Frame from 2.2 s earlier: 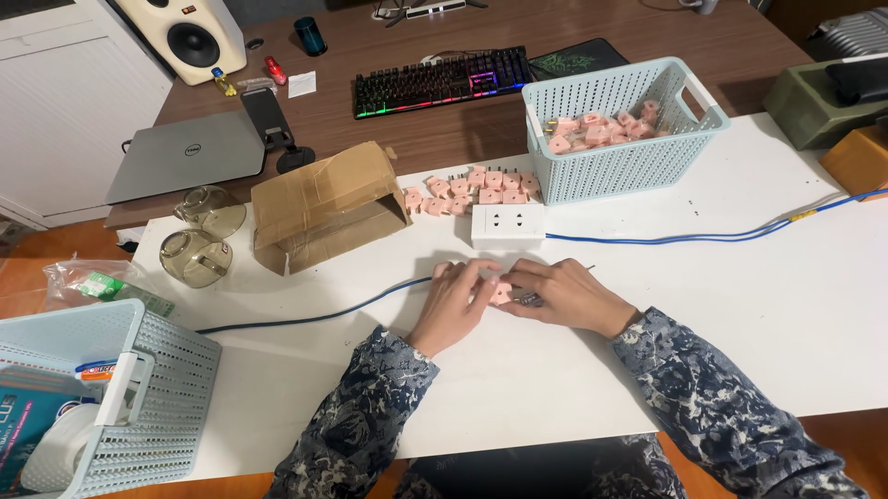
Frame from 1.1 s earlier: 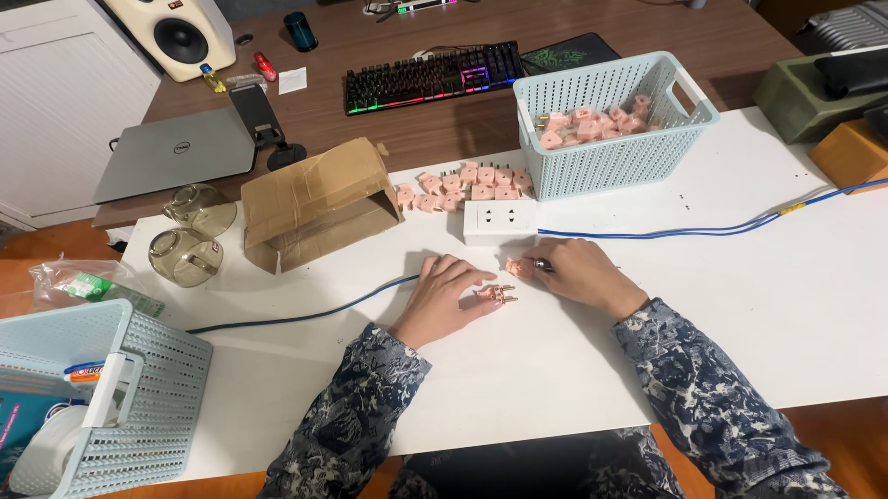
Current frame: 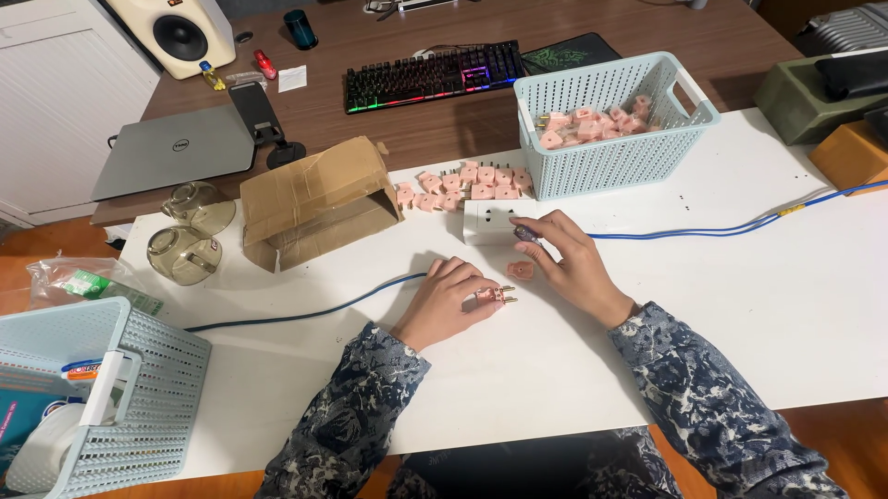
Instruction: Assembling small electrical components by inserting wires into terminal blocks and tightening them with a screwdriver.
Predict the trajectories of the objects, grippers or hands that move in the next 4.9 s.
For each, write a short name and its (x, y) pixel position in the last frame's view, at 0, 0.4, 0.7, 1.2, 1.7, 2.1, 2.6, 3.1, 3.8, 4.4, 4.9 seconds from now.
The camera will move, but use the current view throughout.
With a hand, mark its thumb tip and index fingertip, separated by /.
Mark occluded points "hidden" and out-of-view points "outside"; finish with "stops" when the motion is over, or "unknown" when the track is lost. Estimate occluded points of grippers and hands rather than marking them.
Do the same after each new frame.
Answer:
clear-handled screwdriver: (527, 233) (527, 233) (530, 234) (516, 255) (513, 262) (507, 267) stops
right hand: (518, 247)/(513, 219) (521, 247)/(518, 221) (523, 249)/(522, 220) (519, 255)/(507, 224) (516, 262)/(500, 235) (501, 277)/(489, 248) (508, 272)/(491, 251) (504, 274)/(492, 251) (504, 276)/(495, 253) (511, 269)/(496, 243) (509, 270)/(494, 244)

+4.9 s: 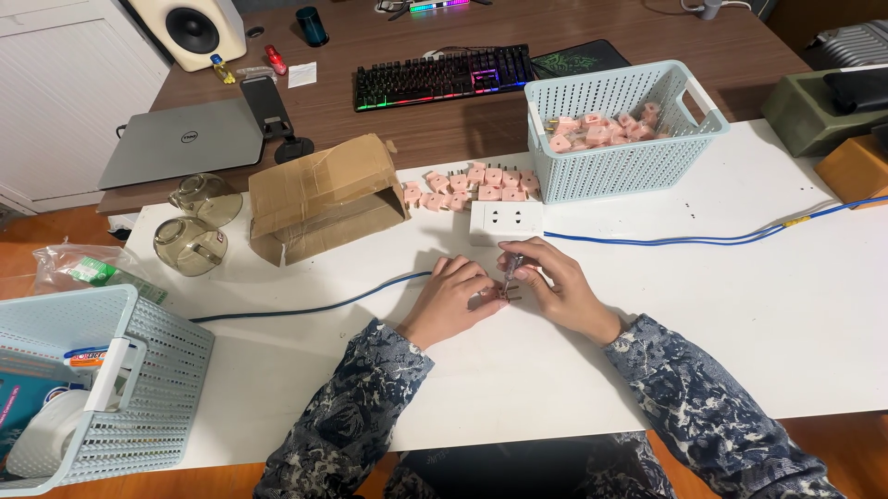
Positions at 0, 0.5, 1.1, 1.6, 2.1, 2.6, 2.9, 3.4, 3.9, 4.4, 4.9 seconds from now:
clear-handled screwdriver: (512, 266) (515, 268) (514, 268) (530, 258) (555, 233) (562, 229) (561, 228) (558, 223) (544, 242) (532, 252) (526, 250)
left hand: (503, 304)/(492, 290) (503, 302)/(495, 289) (503, 302)/(495, 290) (503, 300)/(494, 283) (486, 278)/(480, 259) (482, 277)/(478, 258) (484, 277)/(478, 260) (480, 279)/(478, 261) (463, 275)/(462, 255) (439, 281)/(434, 279) (453, 269)/(443, 277)
right hand: (514, 270)/(500, 244) (510, 276)/(498, 248) (508, 280)/(500, 250) (526, 262)/(522, 226) (551, 237)/(558, 201) (548, 235)/(557, 200) (548, 235)/(555, 200) (540, 232)/(552, 213) (541, 252)/(546, 235) (542, 258)/(537, 248) (540, 252)/(538, 245)

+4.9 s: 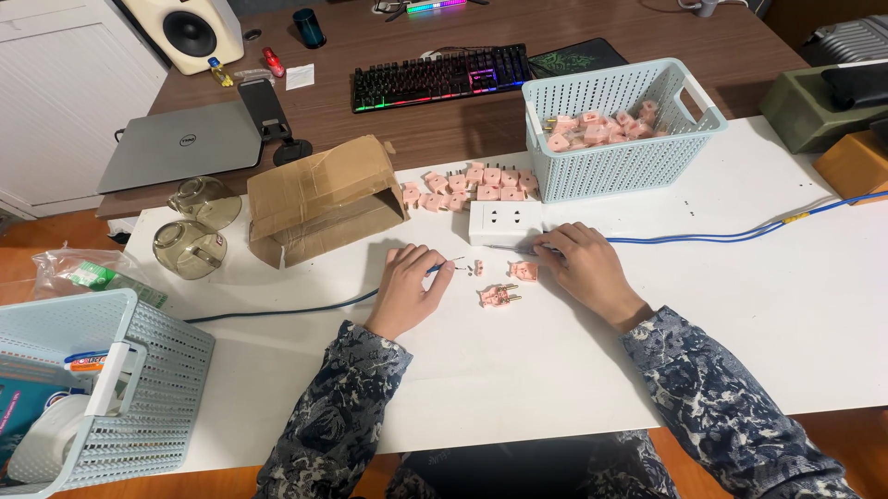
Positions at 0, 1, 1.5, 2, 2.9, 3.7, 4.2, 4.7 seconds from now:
left hand: (454, 268)/(444, 276) (479, 276)/(472, 281) (482, 282)/(478, 283) (495, 311)/(487, 286) (489, 306)/(483, 289) (490, 307)/(479, 294) (494, 309)/(486, 283) (487, 282)/(483, 279)
right hand: (540, 250)/(539, 243) (497, 286)/(495, 273) (498, 285)/(494, 278) (520, 281)/(528, 264) (511, 291)/(511, 282) (515, 290)/(513, 285) (511, 285)/(509, 279) (501, 286)/(495, 280)

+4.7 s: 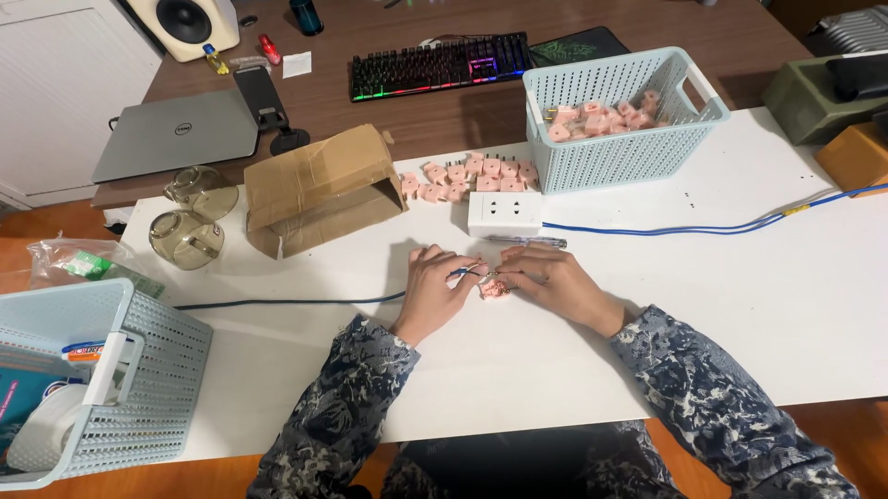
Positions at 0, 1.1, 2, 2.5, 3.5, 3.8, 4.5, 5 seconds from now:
left hand: (486, 273)/(482, 270) (485, 280)/(484, 276) (482, 273)/(469, 287) (482, 273)/(469, 287) (487, 277)/(475, 291) (497, 301)/(487, 267) (482, 300)/(487, 269) (483, 299)/(488, 270)

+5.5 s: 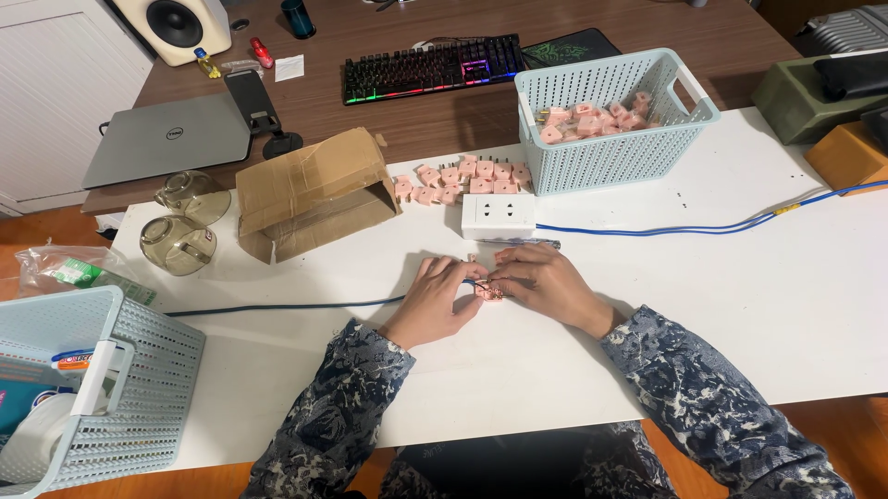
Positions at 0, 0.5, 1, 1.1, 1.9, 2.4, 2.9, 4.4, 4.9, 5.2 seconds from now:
clear-handled screwdriver: (520, 241) (520, 241) (520, 241) (520, 241) (520, 241) (520, 241) (520, 241) (520, 239) (526, 240) (522, 217)
right hand: (495, 285)/(495, 279) (495, 284)/(495, 279) (495, 285)/(495, 280) (495, 284)/(494, 278) (496, 284)/(495, 279) (500, 283)/(498, 279) (501, 282)/(501, 279) (536, 246)/(536, 238) (540, 251)/(542, 239) (518, 229)/(520, 207)

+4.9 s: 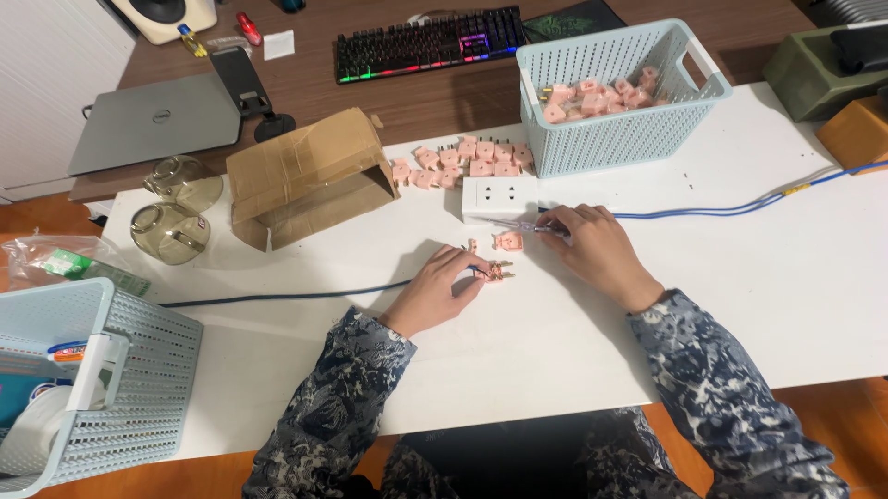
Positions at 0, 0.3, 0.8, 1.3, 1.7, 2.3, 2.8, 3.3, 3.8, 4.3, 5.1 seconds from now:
clear-handled screwdriver: (531, 226) (533, 201) (525, 211) (510, 234) (506, 236) (504, 237) (501, 238) (497, 240) (498, 238) (495, 247) (495, 245)
right hand: (542, 236)/(544, 223) (520, 213)/(523, 191) (528, 217)/(525, 175) (515, 236)/(502, 199) (511, 236)/(498, 204) (509, 237)/(491, 208) (502, 245)/(488, 214) (498, 241)/(482, 216) (492, 241)/(486, 217) (496, 239)/(477, 221) (496, 242)/(480, 221)

